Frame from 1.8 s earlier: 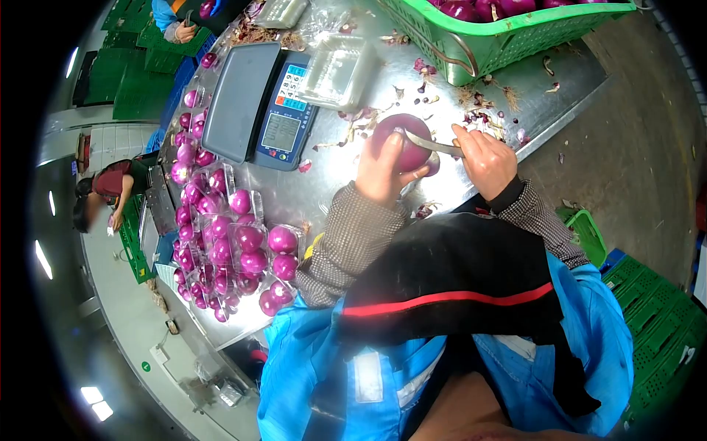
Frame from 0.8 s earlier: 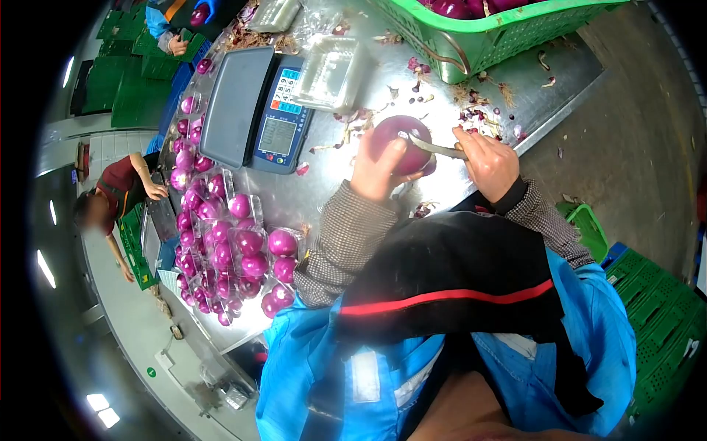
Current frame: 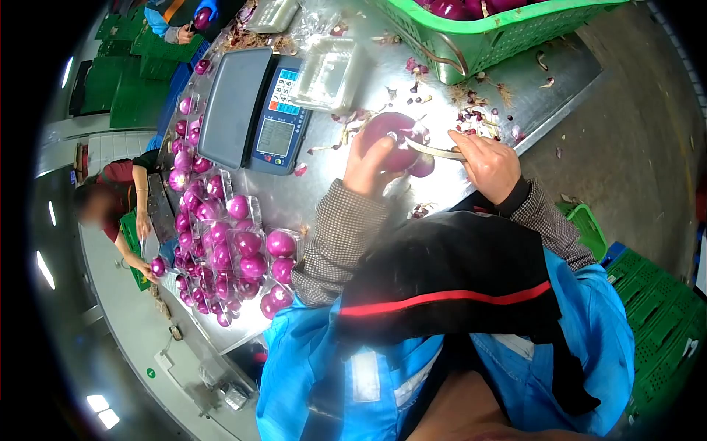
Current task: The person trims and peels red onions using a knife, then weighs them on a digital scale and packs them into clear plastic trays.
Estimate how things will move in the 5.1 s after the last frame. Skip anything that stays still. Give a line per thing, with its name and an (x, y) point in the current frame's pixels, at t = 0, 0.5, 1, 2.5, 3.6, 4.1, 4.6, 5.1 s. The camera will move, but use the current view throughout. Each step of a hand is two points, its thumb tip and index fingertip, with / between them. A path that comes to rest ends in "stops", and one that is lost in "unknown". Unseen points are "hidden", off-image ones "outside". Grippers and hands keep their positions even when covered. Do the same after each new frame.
large red onion: (390, 141) (398, 147) (388, 140) (404, 142) (398, 146) (391, 139) (392, 138) (394, 144)
curved metal knife: (441, 152) (444, 147) hidden (454, 94) (439, 143) (439, 136) (438, 143) (436, 115)
left hand: (390, 139)/(394, 121) (404, 143)/(404, 126) (388, 134)/(384, 119) (403, 143)/(401, 123) (399, 143)/(390, 126) (383, 134)/(386, 120) (390, 136)/(386, 117) (398, 136)/(382, 125)
right hand: (469, 159)/(454, 134) (460, 145)/(457, 133) (453, 141)/(447, 128) (438, 125)/(441, 117) (455, 148)/(451, 129) (446, 141)/(446, 132) (459, 152)/(448, 124) (441, 142)/(436, 141)

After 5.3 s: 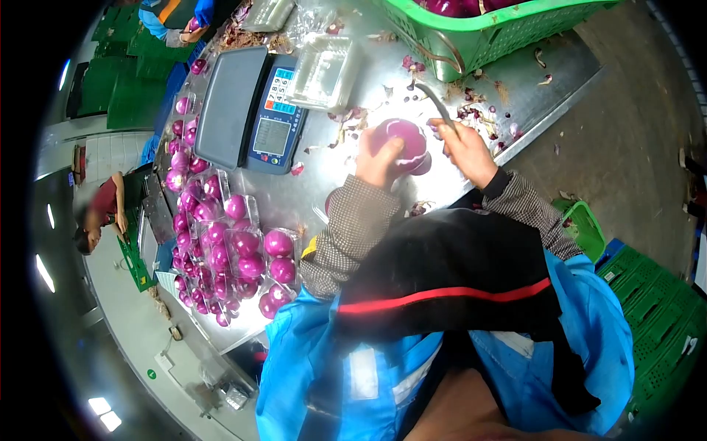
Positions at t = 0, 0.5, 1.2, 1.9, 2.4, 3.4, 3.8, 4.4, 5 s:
large red onion: (398, 146) (398, 145) (387, 138) (391, 142) (384, 143) (386, 140) (394, 158) (402, 145) (387, 139)
curved metal knife: (442, 109) (413, 136) (432, 146) (428, 132) (437, 138) (418, 136) (442, 106) (436, 114) (432, 146)
left hand: (399, 139)/(389, 126) (398, 144)/(393, 125) (380, 137)/(384, 114) (388, 143)/(379, 122) (377, 136)/(384, 121) (384, 131)/(378, 120) (393, 147)/(392, 138) (393, 141)/(391, 121) (383, 137)/(380, 117)
right hand: (442, 128)/(432, 128) (434, 144)/(431, 126) (455, 153)/(448, 130) (437, 148)/(431, 144) (447, 146)/(440, 131) (428, 142)/(425, 135) (443, 123)/(442, 129) (434, 136)/(439, 115) (457, 155)/(448, 129)

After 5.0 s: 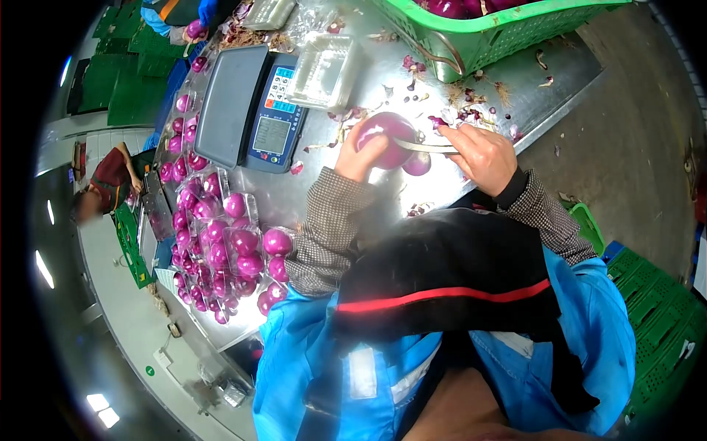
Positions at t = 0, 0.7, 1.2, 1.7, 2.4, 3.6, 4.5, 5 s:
large red onion: (386, 140) (393, 150) (378, 138) (383, 138) (400, 148) (392, 142) (401, 150) (411, 162)
curved metal knife: (431, 148) (436, 142) (433, 138) (429, 140) (437, 108) (426, 146) (435, 112) (437, 125)
left hand: (382, 138)/(379, 118) (399, 147)/(398, 130) (370, 136)/(384, 119) (384, 144)/(373, 116) (395, 149)/(395, 123) (401, 152)/(381, 117) (412, 159)/(393, 127) (416, 178)/(398, 132)
right hand: (456, 157)/(447, 131) (442, 148)/(435, 129) (441, 151)/(435, 129) (451, 151)/(442, 123) (429, 131)/(430, 118) (448, 154)/(445, 136) (434, 132)/(429, 122) (435, 127)/(435, 122)

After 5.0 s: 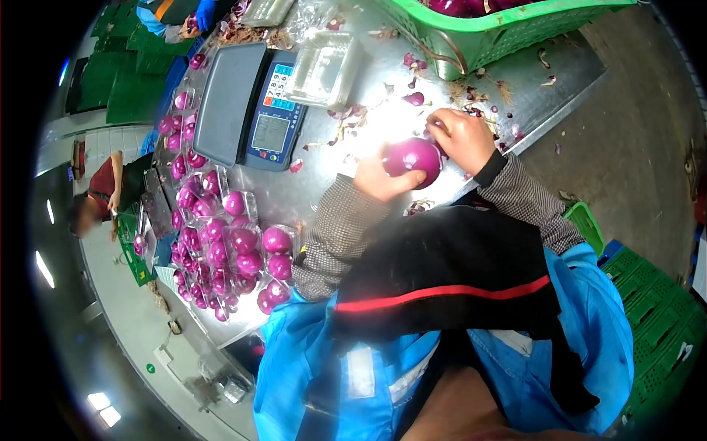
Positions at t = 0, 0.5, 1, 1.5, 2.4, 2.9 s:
large red onion: (412, 162) (399, 150) (410, 154) (410, 149) (396, 146) (419, 164)
curved metal knife: (439, 125) (441, 141) (439, 114) (461, 95) (455, 108) (424, 155)
left hand: (417, 179)/(398, 132) (404, 158)/(393, 131) (404, 161)/(409, 131) (429, 169)/(403, 122) (399, 158)/(390, 122) (397, 161)/(416, 159)
right hand: (436, 127)/(436, 122) (433, 144)/(434, 132) (438, 144)/(439, 133) (449, 121)/(456, 107) (448, 144)/(451, 153) (422, 187)/(420, 141)

